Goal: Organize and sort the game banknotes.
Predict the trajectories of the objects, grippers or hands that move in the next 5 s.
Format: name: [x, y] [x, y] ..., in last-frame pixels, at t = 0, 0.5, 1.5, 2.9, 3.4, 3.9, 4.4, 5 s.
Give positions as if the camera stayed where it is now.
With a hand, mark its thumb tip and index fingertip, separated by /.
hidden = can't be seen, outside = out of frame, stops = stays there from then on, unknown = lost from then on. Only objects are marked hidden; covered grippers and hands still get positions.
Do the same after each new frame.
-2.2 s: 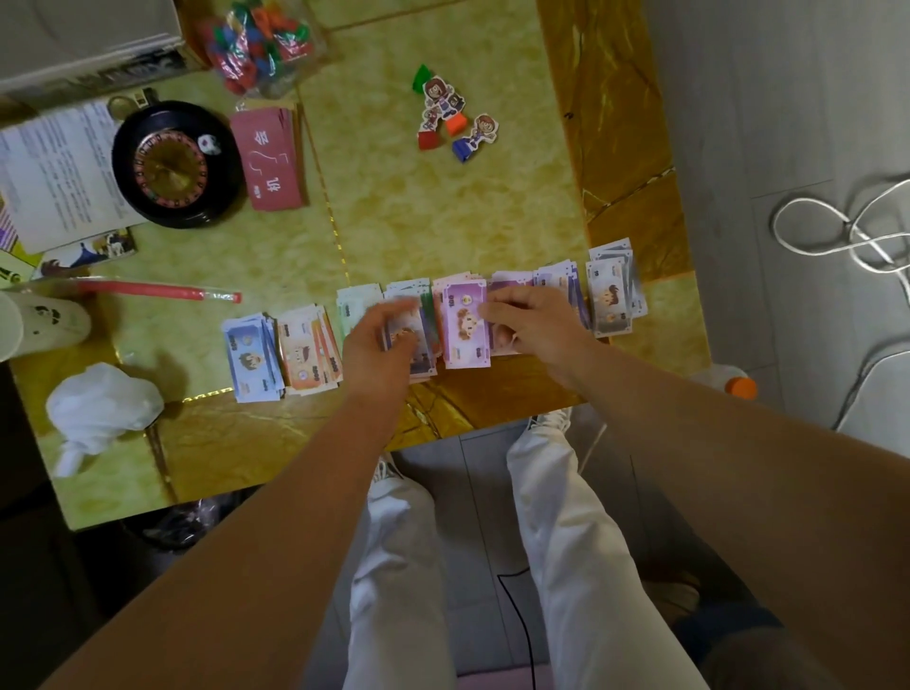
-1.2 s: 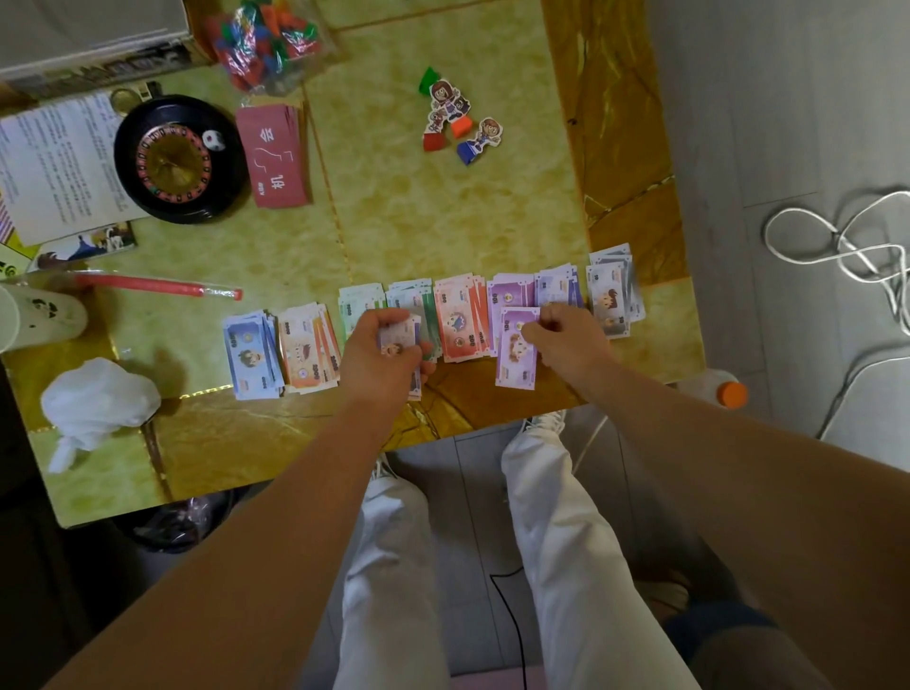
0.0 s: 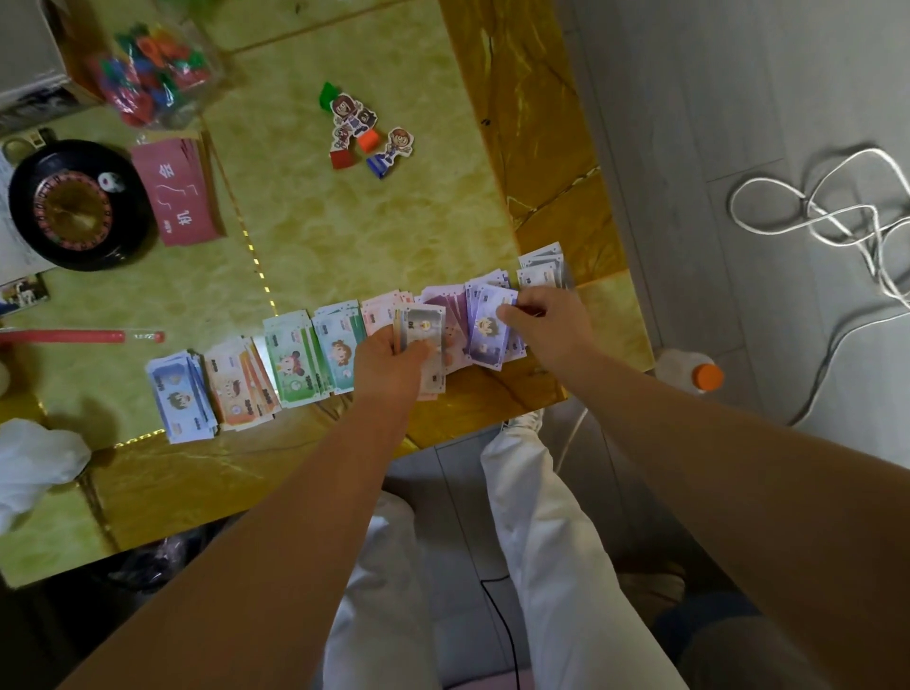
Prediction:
grey banknote: [424, 341] [467, 329] [549, 298] stops
blue banknote: hidden [437, 310] [436, 334] [171, 394] stops
orange banknote: hidden hidden [399, 295] [191, 415] [223, 371] stops
green banknote: hidden hidden hidden [131, 437] [188, 418] [297, 372] [281, 358] [281, 358]
teal banknote: hidden hidden hidden hidden [144, 416] [218, 401] [235, 393] [335, 355]
left hand: [420, 344]/[425, 342] [474, 329]/[465, 321] [441, 327]/[423, 316] [152, 446]/[152, 426] [188, 417]/[177, 407] [222, 405]/[225, 389] [236, 392]/[231, 384] [286, 380]/[272, 384]
right hand: [500, 308]/[511, 324] [475, 319]/[486, 329] [453, 305]/[458, 330] [195, 411]/[221, 418] [192, 396]/[218, 389] [296, 360]/[324, 364] [269, 351]/[288, 339] [362, 351]/[357, 358]

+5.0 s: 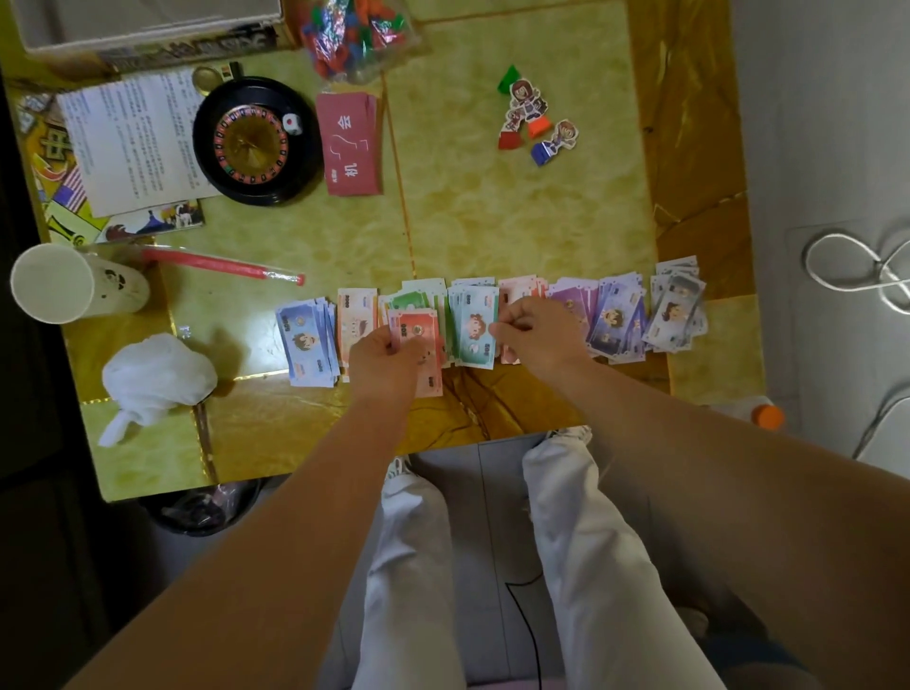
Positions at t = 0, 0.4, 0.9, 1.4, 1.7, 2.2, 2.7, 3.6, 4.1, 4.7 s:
red banknote: [419, 349] [452, 344] [527, 322] [525, 313] stops
pink-purple banknote: hidden [419, 322] [476, 336] [535, 323] [575, 318] stops
indigo banknote: hidden hidden hidden [507, 301] [526, 329] [582, 323] [619, 315] stops
grey banknote: hidden hidden hidden hidden hidden [554, 296] [569, 330] [676, 303] [666, 321] [666, 321]
left hand: [423, 342]/[412, 344] [451, 332]/[443, 340] [483, 328]/[473, 329] [529, 313]/[523, 325] [523, 318]/[535, 318] [600, 305]/[569, 314] [571, 323]/[581, 321] [609, 324]/[595, 305] [558, 261]/[567, 253] [502, 120]/[503, 62]
right hand: [493, 327]/[497, 332] [463, 338]/[474, 344] [535, 321]/[545, 328] [540, 328]/[546, 339] [581, 321]/[585, 331] [587, 330]/[591, 343] [626, 318]/[647, 315] [666, 304]/[670, 297] [609, 227]/[626, 196] [512, 138]/[518, 64]

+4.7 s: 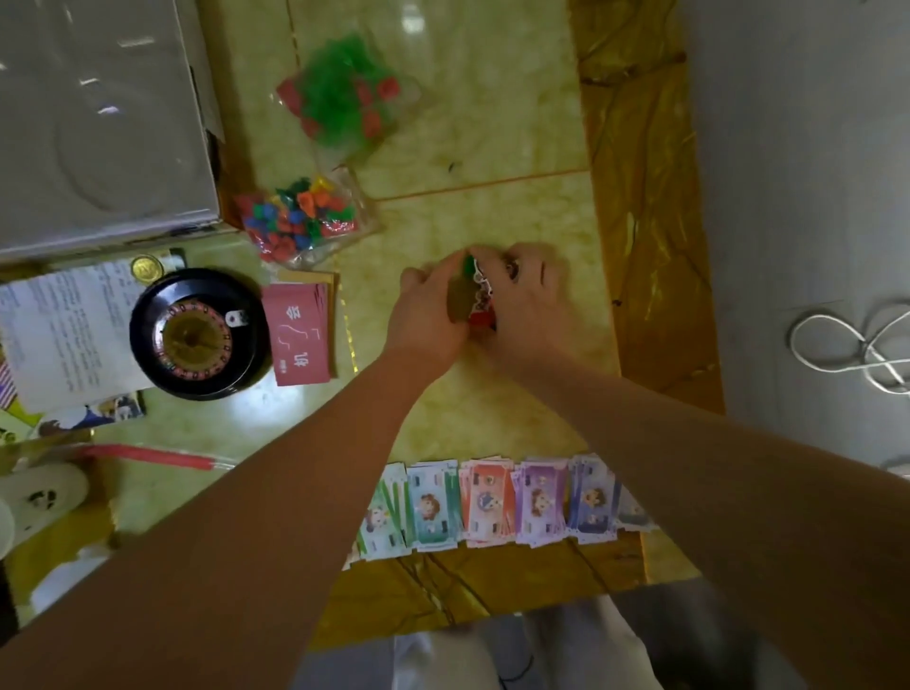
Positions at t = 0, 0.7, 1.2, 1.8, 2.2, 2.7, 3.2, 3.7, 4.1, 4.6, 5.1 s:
bunch of character standee pawns: [482, 292] [576, 368] [647, 398] [663, 395] stops
stack of red chance cards: [299, 333] [299, 333] [299, 333] [299, 333] [299, 333] [308, 331] [326, 378] [325, 419] [345, 432] stops
stack of white game cards: hidden hidden hidden hidden hidden hidden hidden [274, 399] [267, 434] [272, 431] [260, 441]
stack of orange game cards: hidden hidden hidden hidden hidden hidden hidden hidden hidden [256, 424] [242, 441]
left hand: [459, 309]/[461, 244] [535, 388]/[543, 337] [626, 425]/[624, 383] [476, 413]/[486, 396] [269, 412]/[284, 388] [226, 400]/[248, 393] [243, 377]/[253, 355] [322, 443]/[336, 425] [325, 465]/[338, 447] [317, 455]/[334, 442] [310, 461]/[329, 464]
right hand: [473, 315]/[477, 241] [559, 389]/[567, 339] [638, 422]/[647, 361] [564, 401]/[547, 385] [345, 368]/[348, 322] [299, 340]/[333, 266] [311, 393]/[339, 323] [316, 413]/[327, 385] [336, 441]/[345, 412] [341, 442]/[352, 419] [347, 443]/[352, 418]

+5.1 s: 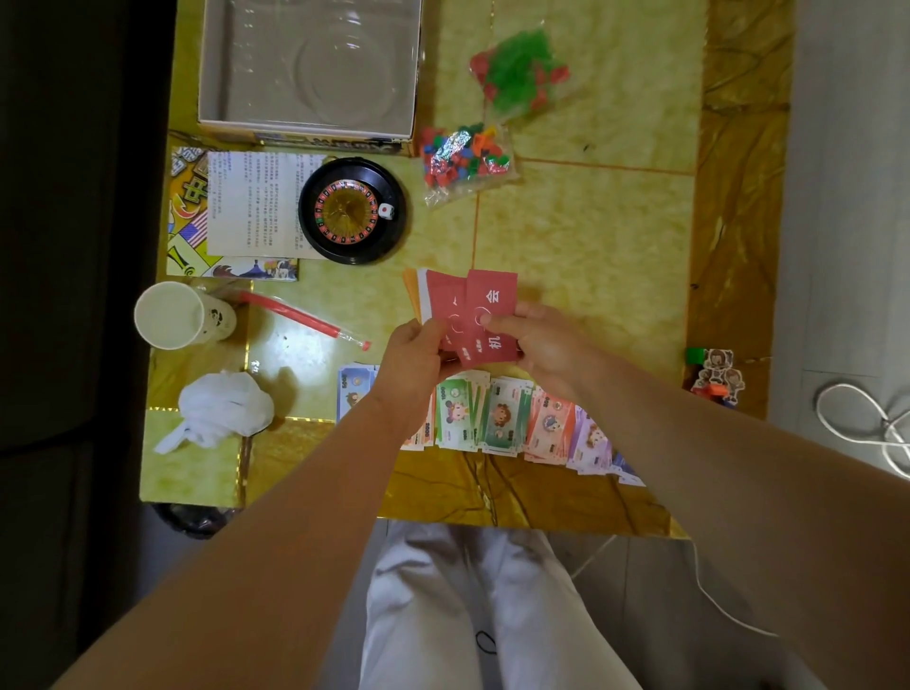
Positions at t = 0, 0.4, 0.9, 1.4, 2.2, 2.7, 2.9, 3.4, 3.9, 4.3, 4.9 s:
stack of red chance cards: [481, 317] [491, 318] [487, 318] [502, 302] [521, 267] [518, 274] [505, 299] [335, 508] [301, 512] [298, 514] [303, 583]
stack of white game cards: [424, 294] [431, 301] [432, 301] [417, 312] [470, 254] [456, 268] [417, 284] [283, 401] [272, 436] [274, 437] [349, 442]
stack of orange game cards: [411, 290] [417, 293] [411, 295] [380, 300] [433, 245] [426, 268] [385, 284] [245, 403] [236, 439] [238, 437] [308, 436]
left hand: [451, 323]/[471, 324] [458, 325]/[472, 325] [448, 333]/[459, 329] [416, 330]/[423, 320] [466, 281]/[481, 264] [457, 295]/[474, 285] [417, 308]/[436, 299] [282, 431]/[307, 412] [265, 464]/[288, 446] [269, 462]/[289, 446] [336, 464]/[355, 455]
right hand: [475, 323]/[475, 313] [487, 317]/[482, 308] [485, 318]/[484, 305] [520, 306]/[516, 291] [508, 289]/[506, 280] [509, 287]/[508, 280] [502, 302]/[496, 291] [377, 482]/[365, 439] [377, 480]/[356, 447] [374, 485]/[354, 449] [347, 440]/[354, 426]

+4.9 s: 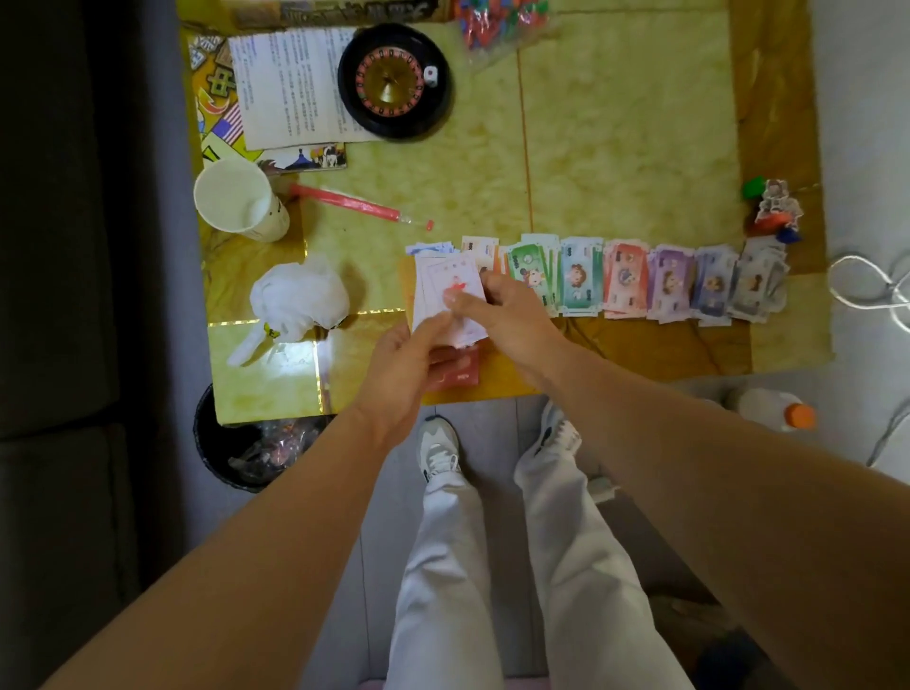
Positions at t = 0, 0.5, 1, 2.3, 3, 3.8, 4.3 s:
stack of white game cards: [449, 296] [513, 281] [534, 283] [550, 285] [516, 352] [518, 356] [503, 359]
stack of orange game cards: [409, 290] [458, 266] [482, 271] [491, 275] [459, 315] [457, 316] [445, 323]
left hand: [444, 314]/[460, 305] [471, 298]/[501, 299] [492, 297]/[477, 258] [515, 293]/[528, 296] [459, 336]/[470, 313] [457, 328]/[476, 323] [441, 347]/[449, 317]
right hand: [446, 296]/[445, 288] [514, 277]/[498, 264] [531, 278]/[513, 270] [552, 281]/[540, 266] [551, 365]/[530, 339] [530, 349]/[522, 326] [524, 365]/[511, 339]

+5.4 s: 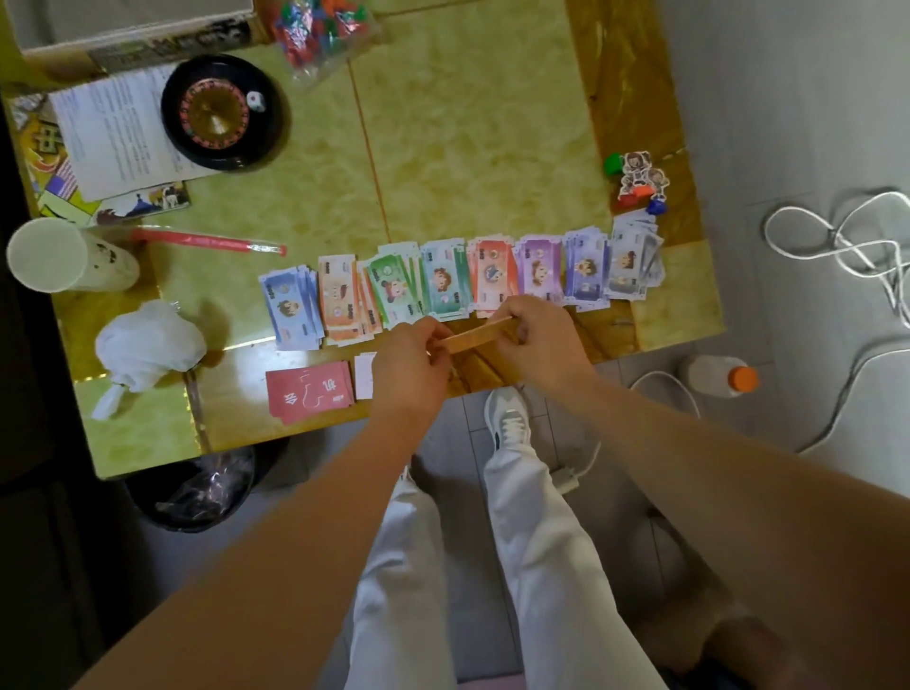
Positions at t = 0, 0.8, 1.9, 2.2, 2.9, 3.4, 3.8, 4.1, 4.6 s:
stack of orange game cards: [475, 337] [498, 338] [499, 348] [488, 349] stops
black toy roulette wheel: [219, 112] [219, 112] [219, 112] [219, 112] [213, 102] [190, 112] [137, 129] [119, 110] [127, 105]
clear bag of multicolored game pieces: [320, 31] [320, 31] [320, 31] [320, 31] [320, 31] [316, 75] [326, 120] [327, 147] [337, 114]
left hand: [439, 347]/[452, 339] [468, 340]/[467, 326] [469, 336]/[481, 327] [380, 263]/[394, 247] [266, 166]/[275, 142] [245, 179]/[252, 170] [221, 212]/[217, 190] [252, 187]/[254, 173] [327, 102]/[345, 114]
right hand: [497, 336]/[493, 336] [531, 340]/[538, 340] [504, 307]/[496, 310] [445, 202]/[421, 165] [330, 23]/outside [339, 94]/[354, 49] [348, 153]/[353, 85] [344, 178]/[364, 157] [326, 111]/[354, 117]

